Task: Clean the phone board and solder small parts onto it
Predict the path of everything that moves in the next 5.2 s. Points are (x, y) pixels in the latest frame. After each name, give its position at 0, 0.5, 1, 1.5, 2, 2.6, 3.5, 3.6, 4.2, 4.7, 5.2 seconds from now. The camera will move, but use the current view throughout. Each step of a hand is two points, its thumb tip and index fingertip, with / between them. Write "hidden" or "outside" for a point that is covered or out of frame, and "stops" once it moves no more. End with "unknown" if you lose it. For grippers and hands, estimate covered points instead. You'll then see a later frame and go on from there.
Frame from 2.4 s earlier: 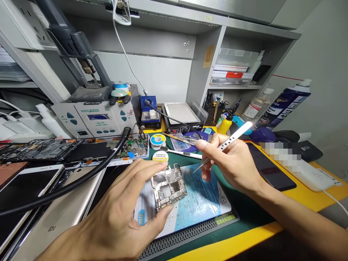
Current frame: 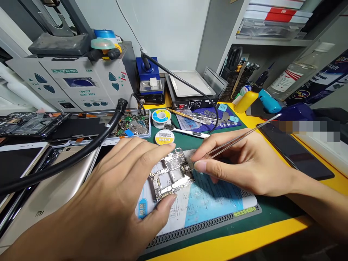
phone circuit board: (171, 175) (171, 174) (171, 175) (171, 175) (163, 158) (180, 178) (186, 173) (185, 171) (183, 165) stops
metal tweezers: (234, 142) (233, 146) (234, 146) (244, 147) (233, 122) (242, 132) (226, 140) (227, 139) (251, 141) (249, 143) (248, 144)
left hand: (166, 186)/(174, 153) (166, 185)/(175, 150) (165, 187)/(175, 152) (163, 183)/(173, 153) (155, 170)/(159, 128) (168, 188)/(186, 149) (178, 191)/(175, 146) (177, 188)/(172, 143) (168, 186)/(163, 129) (168, 187)/(167, 132) (169, 187)/(168, 131)
right hand: (190, 170)/(193, 167) (187, 178)/(194, 168) (190, 175)/(194, 168) (198, 165)/(197, 171) (207, 136)/(210, 141) (222, 159)/(206, 154) (206, 173)/(204, 159) (205, 169)/(204, 157) (211, 182)/(216, 161) (210, 183)/(215, 163) (207, 181)/(213, 163)

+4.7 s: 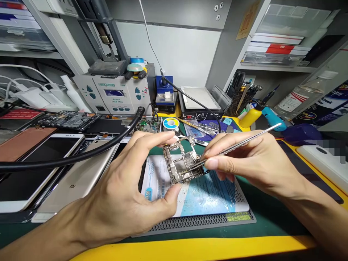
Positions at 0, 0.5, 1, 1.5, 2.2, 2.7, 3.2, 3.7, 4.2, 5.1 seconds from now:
metal tweezers: (234, 147) (234, 148) (233, 148) (233, 148) (233, 148) (233, 148) (233, 149) (233, 147) (237, 141) (240, 142)
right hand: (203, 174)/(209, 161) (202, 174)/(207, 161) (202, 175)/(206, 162) (203, 172)/(207, 163) (204, 171)/(207, 162) (202, 173)/(206, 162) (204, 174)/(207, 163) (204, 173)/(207, 162) (209, 155)/(215, 153) (213, 152)/(221, 156)

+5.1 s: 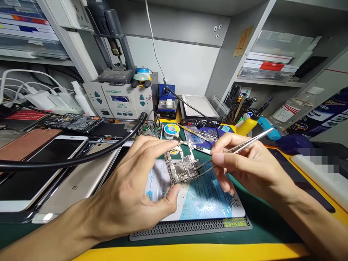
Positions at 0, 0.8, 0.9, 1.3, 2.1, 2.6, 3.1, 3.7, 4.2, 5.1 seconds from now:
phone circuit board: (182, 165) (182, 165) (183, 165) (182, 164) (183, 168) (184, 171) stops
metal tweezers: (235, 150) (228, 154) (229, 154) (228, 154) (234, 141) (274, 125) (298, 122) (290, 124) (257, 114) (247, 116)
left hand: (172, 178)/(177, 145) (172, 178)/(176, 144) (172, 178)/(177, 144) (171, 178)/(178, 145) (171, 178)/(180, 147) (167, 178)/(181, 150) (169, 178)/(182, 152) (168, 177)/(181, 152) (167, 177)/(178, 154) (167, 180)/(178, 157)
right hand: (211, 158)/(219, 162) (208, 167)/(209, 167) (208, 167)/(210, 167) (208, 167)/(210, 167) (219, 144)/(215, 144) (263, 125)/(260, 119) (280, 122)/(277, 118) (273, 122)/(272, 117) (279, 111)/(262, 112) (249, 119)/(256, 114)

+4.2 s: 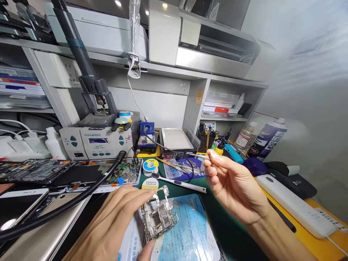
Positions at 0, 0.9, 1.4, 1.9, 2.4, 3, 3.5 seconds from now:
phone circuit board: (159, 216) (159, 217) (159, 218) (159, 218) (147, 197) (139, 190) (139, 187)
metal tweezers: (204, 157) (204, 154) (206, 158) (219, 164) (231, 147) (224, 164) (249, 138)
right hand: (212, 157)/(209, 153) (206, 156)/(209, 153) (214, 155)/(211, 154) (210, 159)/(208, 159) (226, 140)/(226, 143) (226, 165)/(217, 159) (241, 134)/(236, 134)

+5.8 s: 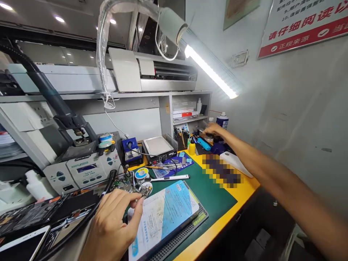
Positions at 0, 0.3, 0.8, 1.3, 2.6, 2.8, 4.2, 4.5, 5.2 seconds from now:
phone circuit board: (144, 191) (140, 193) (144, 187) hidden (158, 210) stops
metal tweezers: (211, 125) (216, 125) (222, 158) (223, 215) (181, 172) (181, 171) (180, 173) (180, 170) (179, 173)
gray pen-shaped electric tool with brass tip: (206, 136) (205, 131) (204, 166) (195, 215) (141, 214) (141, 216) stops
left hand: (139, 200)/(139, 203) (123, 190)/(124, 192) (142, 186)/(138, 180) unknown
right hand: (199, 119)/(201, 119) (206, 133)/(207, 135) (206, 181)/(215, 172) (201, 243)/(209, 232) (170, 182)/(176, 183) (169, 178)/(175, 182) (168, 183)/(173, 184) (171, 175)/(171, 176) (171, 180)/(169, 180)

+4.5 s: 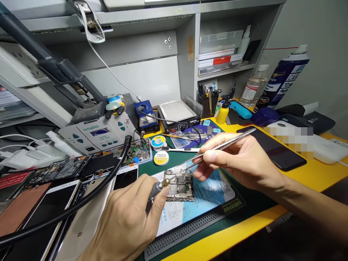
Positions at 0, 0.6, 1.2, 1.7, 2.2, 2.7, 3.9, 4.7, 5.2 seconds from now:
metal tweezers: (220, 148) (218, 154) (217, 155) (219, 154) (218, 153) (218, 155) (217, 155) (214, 151) (220, 151)
gray pen-shaped electric tool with brass tip: (154, 192) (157, 194) (156, 194) (157, 195) (157, 194) (158, 194) (157, 193) (153, 191) (166, 186)
left hand: (163, 188)/(161, 190) (164, 190)/(159, 196) (163, 189)/(159, 198) (163, 191)/(159, 199) (164, 190)/(159, 199) (164, 191)/(160, 199) (164, 191)/(159, 200) (163, 188)/(161, 183) (170, 190)/(170, 186)
right hand: (201, 154)/(200, 155) (201, 162)/(198, 162) (199, 165)/(197, 163) (199, 163)/(197, 163) (200, 162)/(198, 163) (200, 162)/(198, 163) (200, 162)/(198, 164) (203, 156)/(201, 158) (203, 154)/(202, 157)

